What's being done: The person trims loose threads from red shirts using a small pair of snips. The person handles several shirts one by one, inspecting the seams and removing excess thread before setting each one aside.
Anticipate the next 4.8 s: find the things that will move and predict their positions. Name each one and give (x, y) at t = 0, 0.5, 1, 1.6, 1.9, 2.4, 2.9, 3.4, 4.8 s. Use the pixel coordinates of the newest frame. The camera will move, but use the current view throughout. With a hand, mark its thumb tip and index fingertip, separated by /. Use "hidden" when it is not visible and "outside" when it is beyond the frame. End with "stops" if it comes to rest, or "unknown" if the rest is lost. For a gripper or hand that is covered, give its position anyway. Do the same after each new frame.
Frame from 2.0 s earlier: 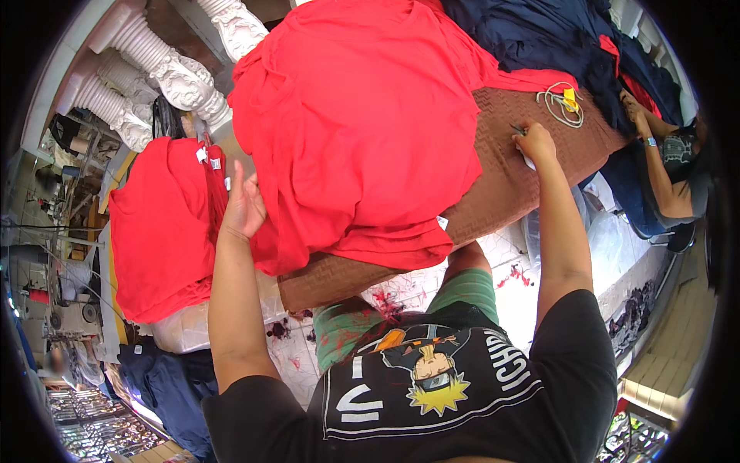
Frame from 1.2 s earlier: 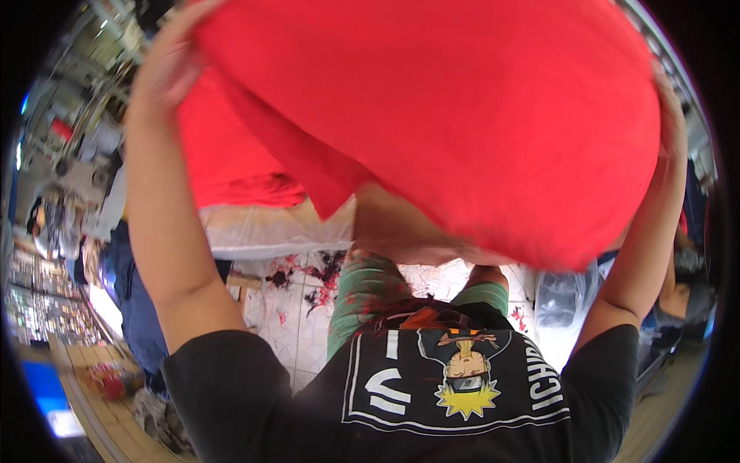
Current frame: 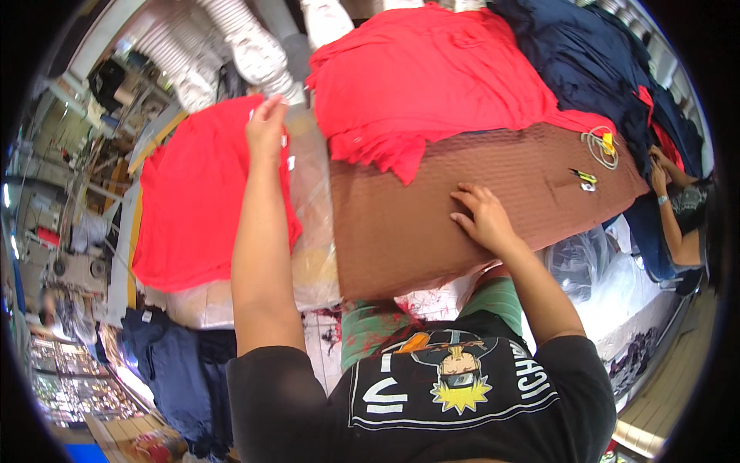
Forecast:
red shirt: (428, 75) (415, 75) (408, 90) (414, 75) (418, 109) (508, 144) (608, 251) (445, 183) (431, 190)
left hand: (274, 103)/(268, 98) (309, 68)/(307, 61) (332, 146)/(307, 138) (454, 164)/(460, 127) (548, 280)/(560, 260) (641, 290)/(680, 205) (491, 319)/(508, 294) (356, 219)/(359, 216) (497, 244)/(491, 242)
right hand: (453, 217)/(453, 196) (463, 215)/(462, 199) (469, 146)/(495, 119) (461, 162)/(463, 140) (488, 159)/(466, 163) unknown

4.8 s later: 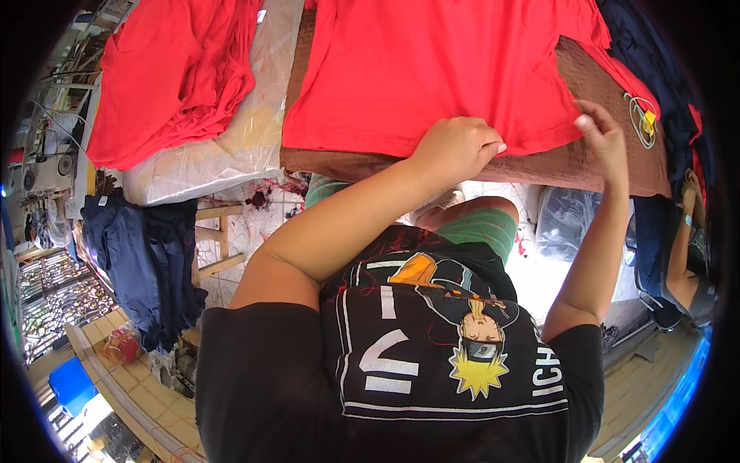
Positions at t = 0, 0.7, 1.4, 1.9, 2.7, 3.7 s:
red shirt: (434, 69) (455, 80) (428, 79) (430, 60) (435, 60) (427, 60)
yellow and black thread snips: hidden (606, 160) (556, 169) (527, 126) (536, 129) (524, 119)
left hand: (500, 149)/(493, 145) (483, 159)/(479, 152) (299, 54)/(297, 43) (464, 119)/(464, 112) (436, 170)/(438, 170) (483, 128)/(481, 107)
right hand: (578, 112)/(575, 103) (598, 159)/(608, 149) (552, 170)/(555, 151) (521, 125)/(521, 113) (523, 119)/(522, 112) (510, 118)/(517, 105)

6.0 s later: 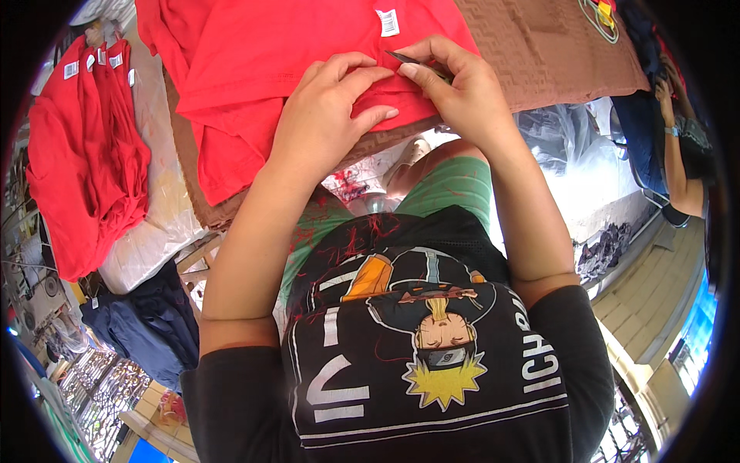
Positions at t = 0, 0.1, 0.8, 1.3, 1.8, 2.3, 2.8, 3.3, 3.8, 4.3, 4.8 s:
red shirt: (289, 58) (288, 58) (287, 54) (280, 51) (283, 52) (283, 48) (277, 51) (303, 44) (317, 54) (319, 60) (349, 68)
yellow and black thread snips: (421, 66) (420, 67) (417, 62) (413, 63) (413, 62) (414, 60) (399, 68) (444, 55) (482, 86) (504, 69) (553, 89)
left hand: (377, 92)/(373, 75) (377, 96)/(373, 80) (375, 86)/(362, 64) (360, 62)/(354, 49) (358, 82)/(357, 62) (355, 55)/(349, 53) (353, 45)/(343, 40) (306, 125)/(318, 134) (289, 82)/(293, 59) (327, 215)/(320, 199) (271, 65)/(261, 63)
right hand: (402, 70)/(401, 60) (403, 70)/(401, 60) (401, 68)/(398, 57) (395, 68)/(393, 57) (396, 66)/(394, 55) (396, 66)/(397, 55) (387, 78)/(385, 59) (430, 68)/(428, 42) (485, 90)/(470, 68) (484, 69)/(485, 63) (521, 87)/(517, 90)

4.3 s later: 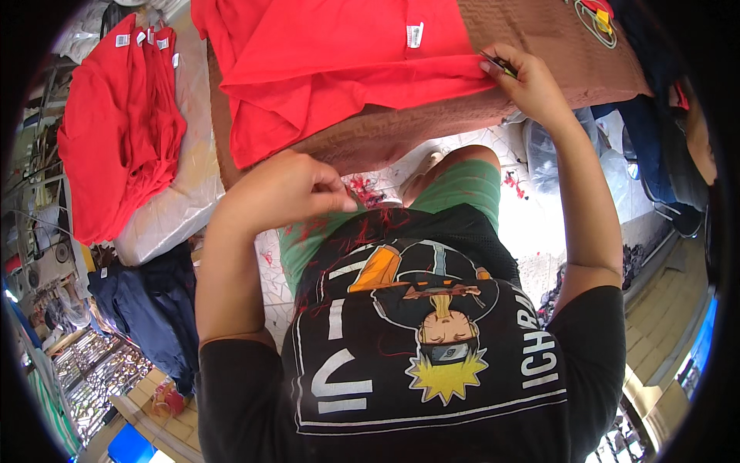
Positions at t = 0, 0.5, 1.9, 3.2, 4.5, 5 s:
red shirt: (341, 58) (366, 60) (327, 51) (320, 54) (361, 49) (369, 41)
yellow and black thread snips: (501, 65) (542, 76) (445, 68) (446, 79) (601, 68) (355, 71)
left hand: (340, 188)/(335, 175) (301, 55)/(292, 56) (411, 50)/(410, 48) (394, 33)/(396, 37) (288, 162)/(268, 138) (322, 109)/(303, 93)
right hand: (483, 66)/(484, 61) (513, 75)/(512, 81) (443, 75)/(439, 63) (437, 84)/(432, 68) (592, 56)/(596, 54) (341, 79)/(345, 58)

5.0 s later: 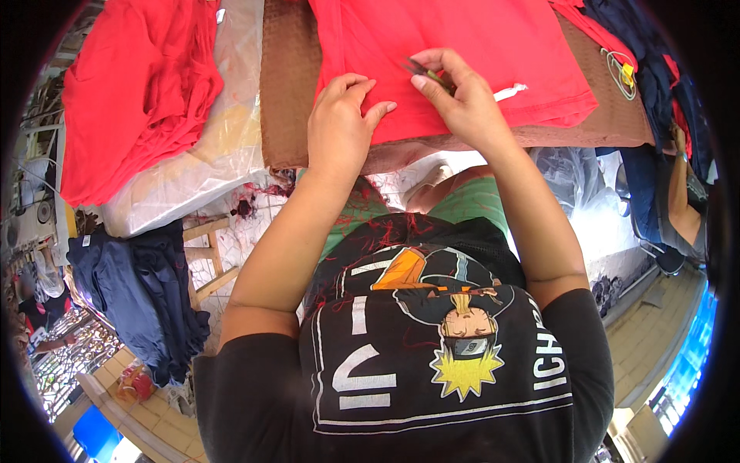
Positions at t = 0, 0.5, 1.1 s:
yellow and black thread snips: (430, 75) (428, 89) (401, 85)
left hand: (386, 102)/(370, 82) (351, 81)/(354, 84) (368, 80)/(365, 76)
right hand: (417, 79)/(422, 60) (416, 96)/(414, 79) (399, 91)/(396, 79)

